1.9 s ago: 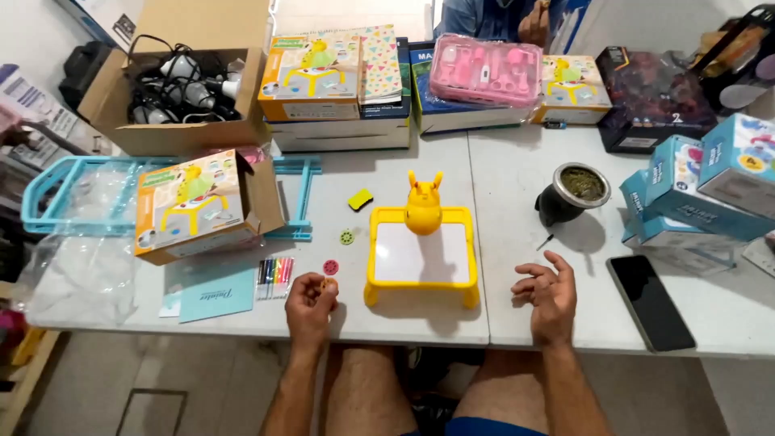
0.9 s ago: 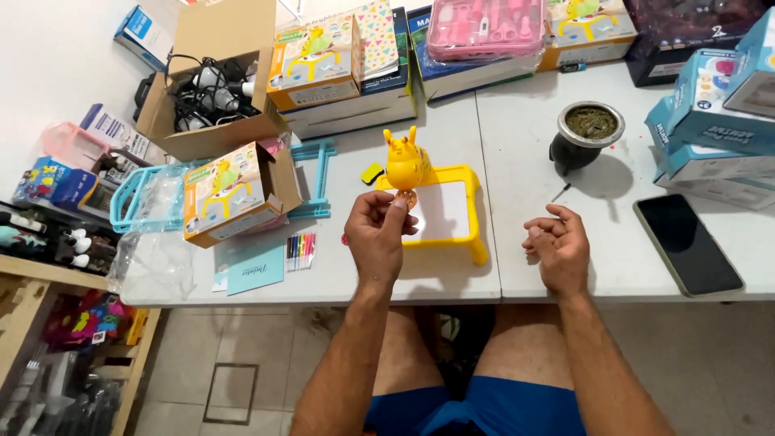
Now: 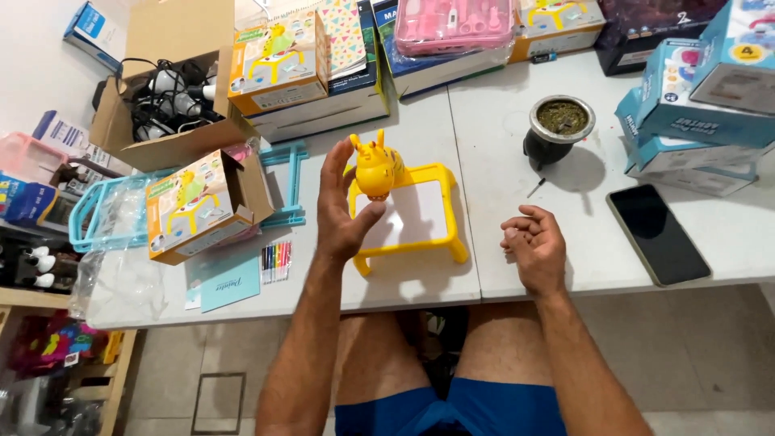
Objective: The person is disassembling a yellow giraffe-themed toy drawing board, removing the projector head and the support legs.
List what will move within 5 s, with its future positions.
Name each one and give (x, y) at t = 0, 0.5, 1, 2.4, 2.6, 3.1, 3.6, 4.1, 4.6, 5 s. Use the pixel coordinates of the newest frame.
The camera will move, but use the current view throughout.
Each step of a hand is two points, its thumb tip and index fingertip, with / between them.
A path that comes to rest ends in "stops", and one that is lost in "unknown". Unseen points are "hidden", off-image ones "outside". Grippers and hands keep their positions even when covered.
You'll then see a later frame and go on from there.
left hand: (384, 199)/(345, 142) (396, 201)/(356, 136) (397, 194)/(355, 134) (401, 190)/(369, 125) (398, 183)/(389, 140) (399, 180)/(391, 144) (402, 180)/(387, 141) (403, 176)/(393, 148) (406, 177)/(394, 146) (392, 190)/(379, 142)
right hand: (512, 230)/(524, 208) (508, 235)/(519, 214) (507, 235)/(517, 214) (505, 232)/(516, 211) (504, 232)/(514, 213) (501, 236)/(512, 215) (501, 237)/(513, 215) (498, 236)/(506, 219) stops

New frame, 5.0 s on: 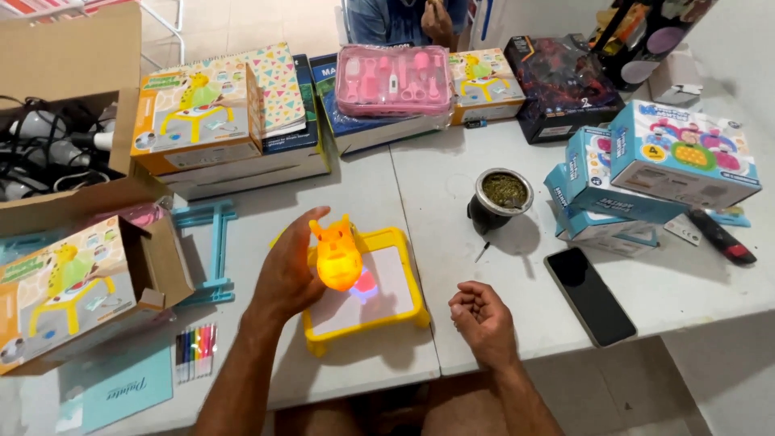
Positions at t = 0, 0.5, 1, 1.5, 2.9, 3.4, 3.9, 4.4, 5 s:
left hand: (342, 266)/(327, 215) (285, 369)/(270, 342) (316, 369)/(302, 344) (318, 371)/(303, 345) (318, 361)/(312, 342) (316, 359)/(312, 344) stops
right hand: (455, 307)/(457, 290) (460, 302)/(460, 289) (313, 312)/(322, 210) (333, 302)/(327, 218) (332, 312)/(322, 218) (328, 301)/(319, 220) (330, 302)/(320, 222) (326, 307)/(321, 224) (332, 297)/(319, 218)

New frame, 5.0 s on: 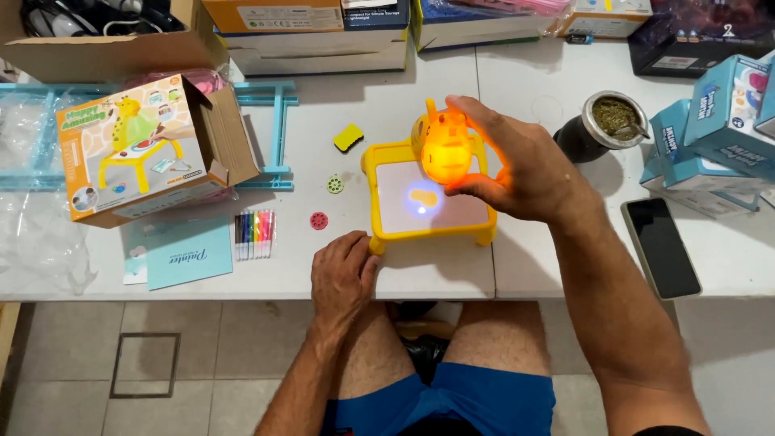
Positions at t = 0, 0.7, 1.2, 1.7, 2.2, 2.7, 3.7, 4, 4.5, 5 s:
right hand: (442, 189)/(451, 93) (431, 194)/(448, 93) (440, 188)/(449, 92) (434, 193)/(449, 92) (444, 190)/(449, 94) (428, 194)/(446, 92) (433, 191)/(444, 92) (440, 189)/(447, 94) (756, 219)/(703, 27) (526, 225)/(530, 243)

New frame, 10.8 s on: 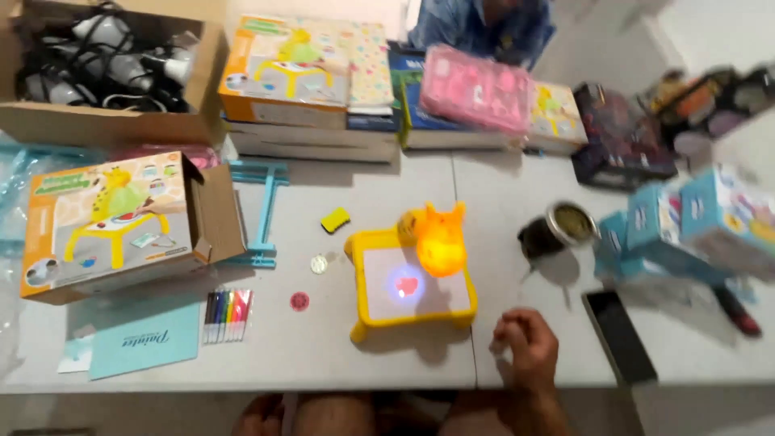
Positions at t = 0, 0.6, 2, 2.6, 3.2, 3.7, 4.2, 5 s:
left hand: (279, 406)/(279, 394) (345, 434)/(349, 410) (337, 404)/(340, 403) (320, 397)/(324, 394) (348, 418)/(355, 404) (344, 410)/(346, 410) (338, 416)/(343, 413) outside/(347, 415)
right hand: (512, 324)/(506, 318) outside (512, 319)/(509, 323) (557, 344)/(567, 293) (517, 332)/(525, 311) (499, 336)/(503, 322) (500, 338)/(500, 332) (490, 338)/(491, 337)

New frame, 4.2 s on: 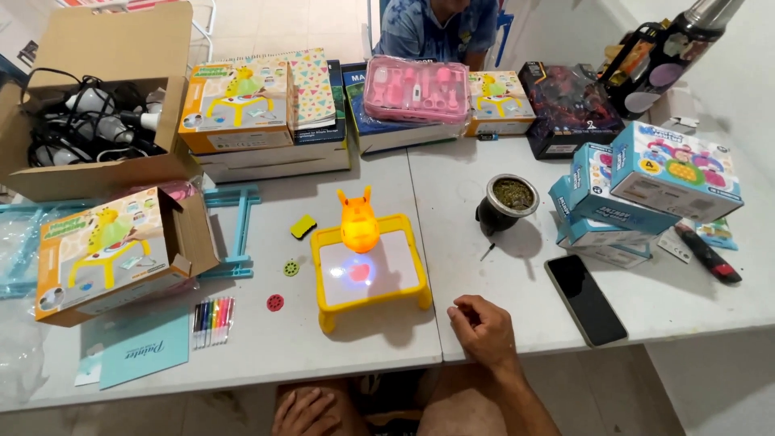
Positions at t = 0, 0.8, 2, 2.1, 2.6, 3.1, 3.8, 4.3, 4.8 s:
left hand: (331, 423)/(337, 420) outside/(339, 420) outside/(338, 429) outside/(339, 428) outside/(335, 423) (333, 432)/(337, 422) outside/(337, 421) stops
right hand: (451, 312)/(453, 307) (444, 315)/(447, 314) (674, 207)/(740, 84) (674, 188)/outside (473, 282)/(474, 288) (453, 293)/(458, 296) stops

